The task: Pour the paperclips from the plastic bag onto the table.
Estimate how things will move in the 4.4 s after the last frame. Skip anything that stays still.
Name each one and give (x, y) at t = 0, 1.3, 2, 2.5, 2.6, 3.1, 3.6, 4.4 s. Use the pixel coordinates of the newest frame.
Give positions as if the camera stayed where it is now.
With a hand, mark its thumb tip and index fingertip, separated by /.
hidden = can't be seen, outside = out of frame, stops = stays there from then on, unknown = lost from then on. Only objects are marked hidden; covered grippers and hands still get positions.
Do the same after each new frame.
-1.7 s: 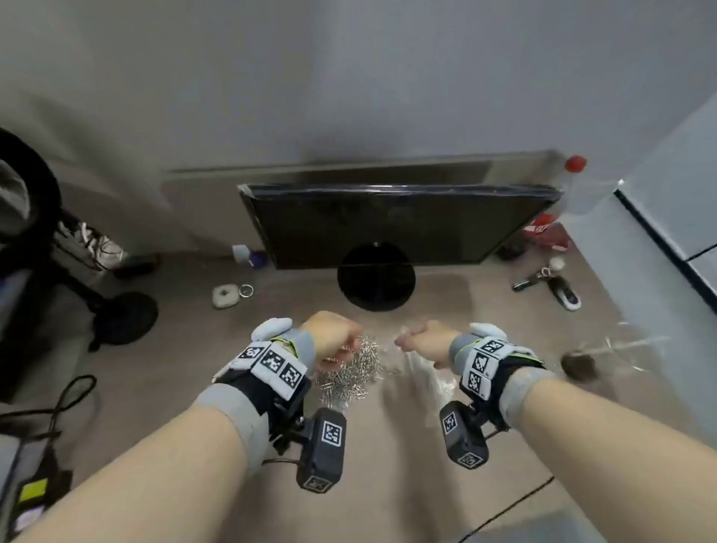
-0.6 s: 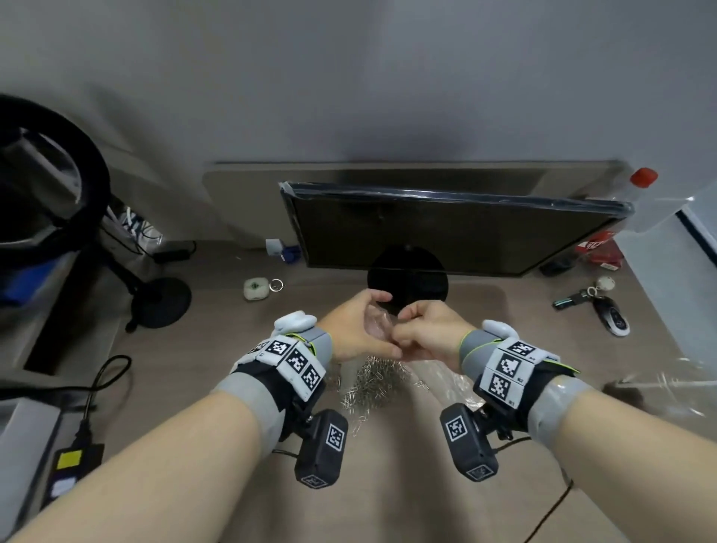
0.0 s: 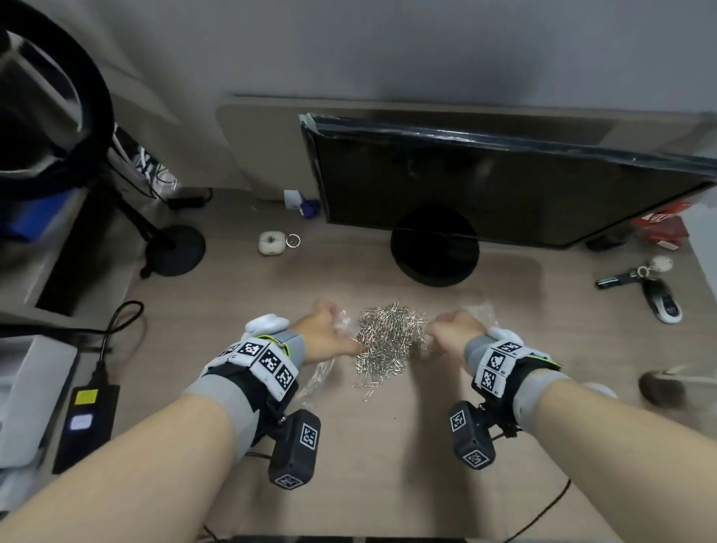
clear plastic zip bag: (325, 358) (363, 357) (346, 411) (359, 373) (365, 357) (359, 354) (337, 328) (320, 322)
pile of silver paperclips: (388, 339) (388, 339) (388, 339) (388, 339) (388, 339) (388, 339) (377, 340) (364, 347)
left hand: (363, 345)/(334, 310) (382, 382)/(370, 346) (372, 416)/(361, 394) (376, 377)/(374, 350) (378, 364)/(385, 332) (376, 351)/(387, 316) (361, 332)/(362, 300) (364, 319)/(350, 293)
right hand: (419, 332)/(426, 327) (373, 330)/(377, 327) (354, 385)/(353, 381) (376, 340)/(362, 343) (387, 330)/(367, 326) (379, 320)/(365, 309) (395, 347)/(403, 305) (393, 314)/(395, 310)

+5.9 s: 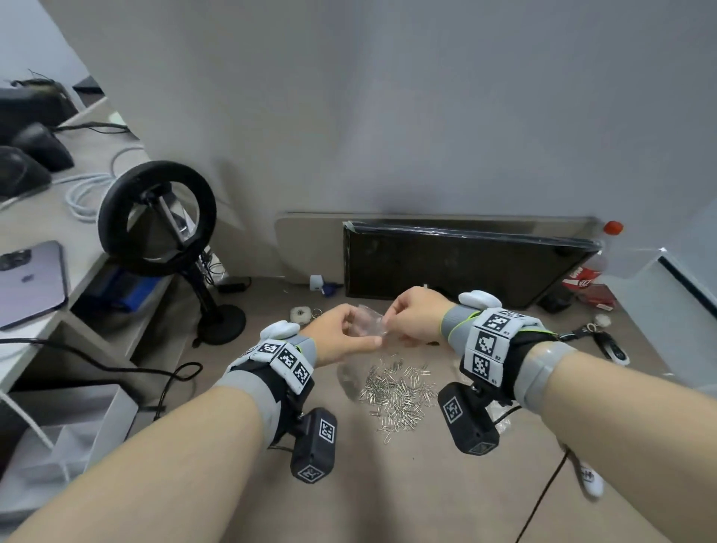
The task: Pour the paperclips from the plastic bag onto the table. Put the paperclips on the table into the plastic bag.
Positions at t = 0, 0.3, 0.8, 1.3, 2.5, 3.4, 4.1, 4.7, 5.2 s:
clear plastic zip bag: (361, 341) (369, 336) (369, 344) (313, 379) (460, 354) (293, 335) stops
clear plastic zip bag: (499, 416) (499, 416) (499, 416) (499, 416) (499, 416) hidden (438, 377) (386, 402) (355, 413)
left hand: (383, 342)/(369, 326) (364, 316)/(360, 320) (357, 316)/(357, 318) (322, 355)/(318, 363) (447, 352)/(442, 354) (343, 368)/(332, 356) (361, 391)/(367, 383) (403, 425)/(390, 416) (368, 408)/(359, 410)
right hand: (386, 322)/(384, 329) (385, 315)/(390, 305) (392, 319)/(394, 298) (331, 358)/(329, 360) (453, 356)/(452, 358) (375, 363)/(371, 355) (443, 422)/(446, 427) (408, 439)/(403, 444) (414, 409)/(415, 382)

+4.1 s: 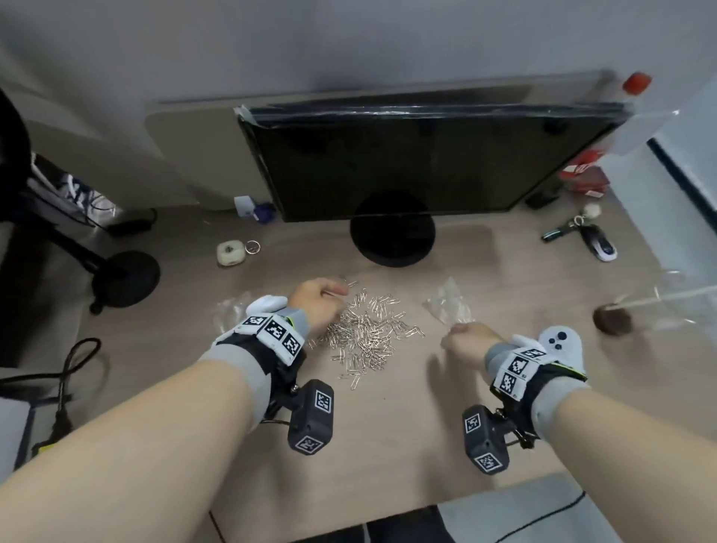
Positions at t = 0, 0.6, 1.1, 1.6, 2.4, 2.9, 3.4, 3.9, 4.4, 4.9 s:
clear plastic zip bag: (450, 306) (370, 356) (324, 365) (305, 372) (313, 327) (286, 335) (302, 346) (300, 342) (328, 346) (319, 349)
pile of silver paperclips: (365, 334) (365, 334) (365, 334) (362, 378) (360, 305) (369, 321) (376, 305) (384, 284) (374, 356) (374, 356)
left hand: (340, 305)/(349, 296) (392, 357)/(376, 340) (348, 329)/(337, 327) (328, 343)/(317, 339) (360, 288)/(366, 261) (316, 305)/(313, 291) (358, 294)/(338, 264) (369, 268)/(342, 261) (360, 352)/(345, 308) (358, 343)/(345, 307)
right hand: (443, 342)/(444, 345) (397, 370)/(390, 371) (409, 328)/(413, 292) (366, 337)/(370, 295) (370, 309)/(383, 252) (436, 318)/(458, 300) (361, 355)/(388, 269) (394, 284)/(395, 270) (389, 294)/(394, 289) (331, 308)/(337, 300)

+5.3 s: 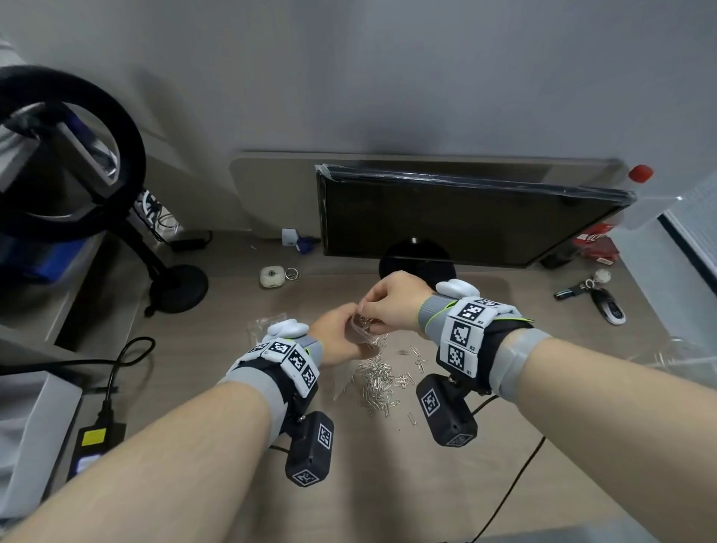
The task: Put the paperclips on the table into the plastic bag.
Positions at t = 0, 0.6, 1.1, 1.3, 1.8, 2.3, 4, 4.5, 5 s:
clear plastic zip bag: (354, 345) (373, 312) (365, 314) (379, 318) (353, 350) (343, 345) (315, 390) (318, 362) (339, 350)
pile of silver paperclips: (379, 383) (379, 383) (379, 383) (379, 383) (379, 383) (396, 372) (368, 389) (377, 344) (391, 324)
left hand: (378, 350)/(370, 323) (399, 301)/(393, 285) (389, 301)/(378, 289) (403, 306)/(392, 293) (371, 315)/(359, 306) (360, 328)/(350, 319) (321, 357)/(320, 366) (327, 332)/(324, 336) (355, 324)/(352, 334)
right hand: (361, 307)/(358, 314) (385, 277)/(380, 268) (383, 299)/(380, 289) (392, 280)/(386, 270) (420, 309)/(425, 295) (414, 340)/(409, 326) (393, 348)/(413, 311) (452, 340)/(452, 335) (422, 332)/(426, 326)

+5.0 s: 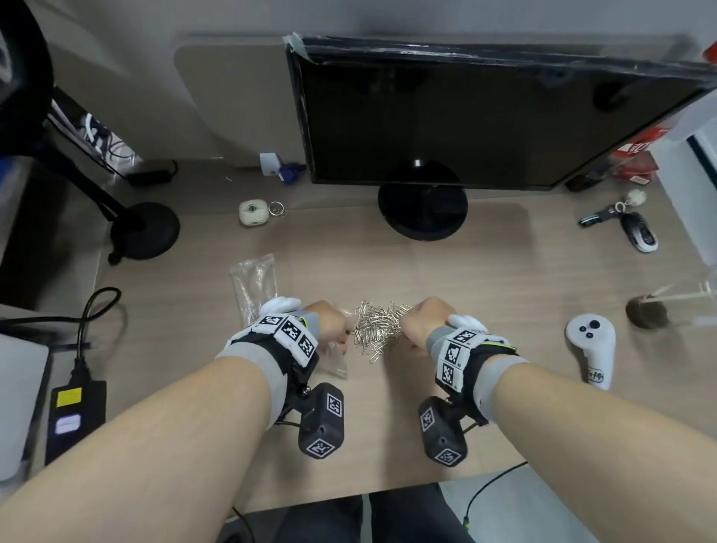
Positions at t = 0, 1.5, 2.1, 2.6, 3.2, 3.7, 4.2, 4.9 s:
clear plastic zip bag: (336, 352) (364, 348) (337, 363) (352, 361) (334, 357) (322, 369) (318, 384) (312, 396)
pile of silver paperclips: (379, 326) (401, 340) (383, 365) (383, 365) (383, 365) (347, 380) (352, 365) (343, 383)
left hand: (348, 327)/(347, 337) (388, 355)/(375, 339) (361, 362)/(355, 343) (375, 355)/(367, 334) (356, 339)/(354, 325) (341, 349)/(349, 346) (328, 354)/(326, 364) (336, 369)/(334, 380)
right hand: (404, 329)/(407, 325) (397, 323)/(400, 320) (345, 337)/(349, 334) (355, 320)/(355, 328) (434, 323)/(439, 311) (371, 366)/(357, 351) (369, 387)/(356, 347) (377, 371)/(363, 363)

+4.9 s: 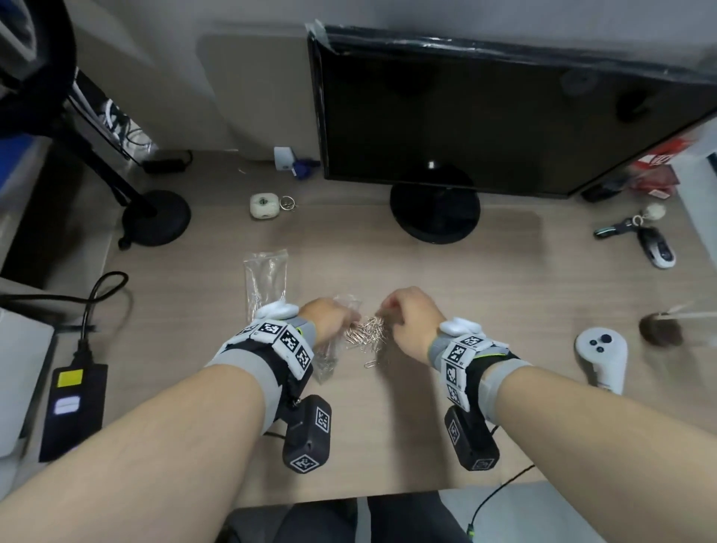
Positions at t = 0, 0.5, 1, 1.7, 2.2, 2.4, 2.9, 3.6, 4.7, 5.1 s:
clear plastic zip bag: (330, 345) (338, 320) (347, 292) (331, 270) (337, 302) (351, 305) (356, 338) (354, 314) (346, 297) (336, 324)
pile of silver paperclips: (366, 335) (379, 324) (384, 277) (371, 254) (364, 290) (380, 291) (410, 329) (410, 329) (388, 284) (368, 313)
right hand: (404, 321)/(388, 312) (402, 325)/(401, 324) (413, 305)/(389, 303) (373, 277)/(378, 251) (388, 285)/(376, 284) (398, 280)/(389, 281) (378, 309)/(379, 305) (366, 237)/(363, 256) (394, 304)/(390, 277) (386, 315)/(380, 312)

